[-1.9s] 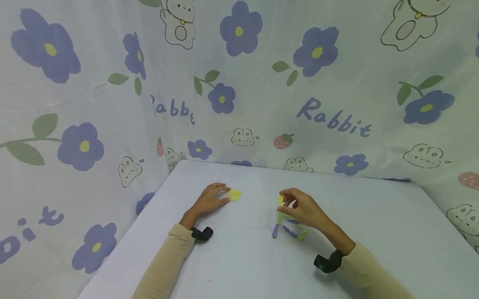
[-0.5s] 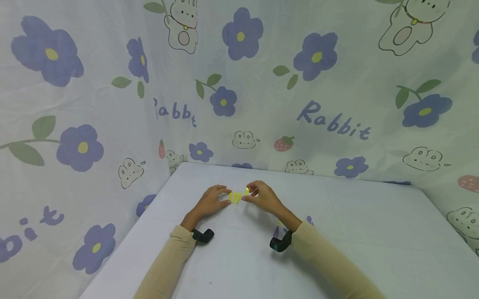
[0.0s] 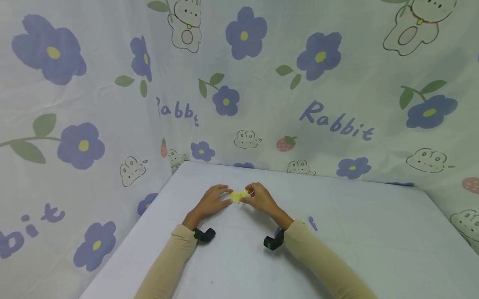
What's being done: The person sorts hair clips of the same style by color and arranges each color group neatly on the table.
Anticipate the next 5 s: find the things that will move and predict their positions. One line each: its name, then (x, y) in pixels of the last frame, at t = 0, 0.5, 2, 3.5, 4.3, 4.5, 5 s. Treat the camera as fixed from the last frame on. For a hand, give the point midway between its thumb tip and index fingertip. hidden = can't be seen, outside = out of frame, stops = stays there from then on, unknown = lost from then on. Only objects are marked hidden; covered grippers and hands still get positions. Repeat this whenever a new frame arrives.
left hand: (227, 197) (228, 197) (227, 198) (237, 188) (278, 216) (281, 220) (281, 221)
right hand: (238, 197) (238, 200) (238, 201) (267, 194) (291, 216) (291, 219) (290, 221)

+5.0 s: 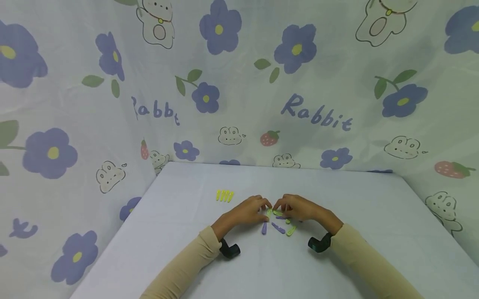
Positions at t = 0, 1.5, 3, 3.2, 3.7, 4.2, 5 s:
light green hair clip: (269, 213) (268, 212) (251, 201) (244, 198) (225, 197) (215, 197) (212, 204)
light green hair clip: (278, 213) (278, 202) (272, 202) (268, 202) (257, 202) (243, 203) (223, 203)
left hand: (267, 216) (267, 215) (248, 202) (241, 199) (222, 198) (212, 199) (209, 207)
right hand: (275, 216) (273, 203) (266, 206) (262, 206) (252, 207) (237, 208) (215, 208)

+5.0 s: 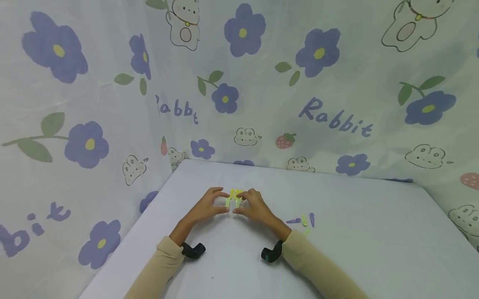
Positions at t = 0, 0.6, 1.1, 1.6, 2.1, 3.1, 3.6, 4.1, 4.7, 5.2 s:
right hand: (230, 206) (227, 206) (226, 207) (226, 207) (228, 207) (227, 206) (228, 206) (234, 204) (280, 207) (302, 219)

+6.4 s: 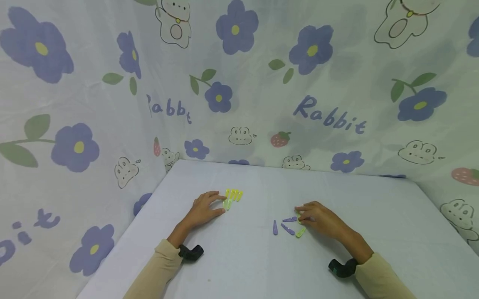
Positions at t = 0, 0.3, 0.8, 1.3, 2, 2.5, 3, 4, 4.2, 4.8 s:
light green hair clip: (301, 218) (299, 220) (297, 218) (298, 220) (296, 210) (297, 207) (295, 208) (293, 209) (291, 208) (262, 205)
right hand: (298, 225) (299, 224) (298, 223) (295, 223) (293, 214) (292, 209) (290, 212) (288, 214) (286, 213) (256, 209)

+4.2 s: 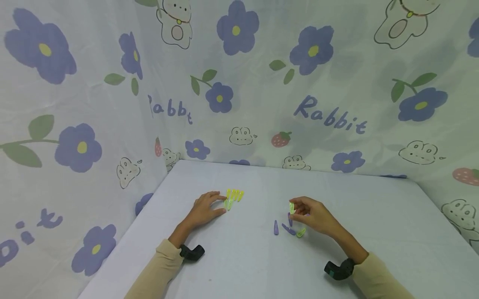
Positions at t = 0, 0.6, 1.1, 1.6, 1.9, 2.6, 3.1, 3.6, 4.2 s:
light green hair clip: (292, 208) (262, 205) (244, 202) (235, 203) stops
right hand: (287, 213) (256, 209) (237, 205) (228, 206) stops

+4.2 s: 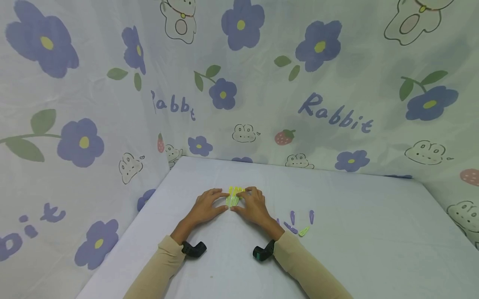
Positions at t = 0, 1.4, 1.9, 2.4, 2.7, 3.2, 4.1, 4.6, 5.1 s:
right hand: (229, 203) (230, 204) (230, 204) (230, 204) (228, 204) (226, 203) (232, 196) (268, 198) (292, 218)

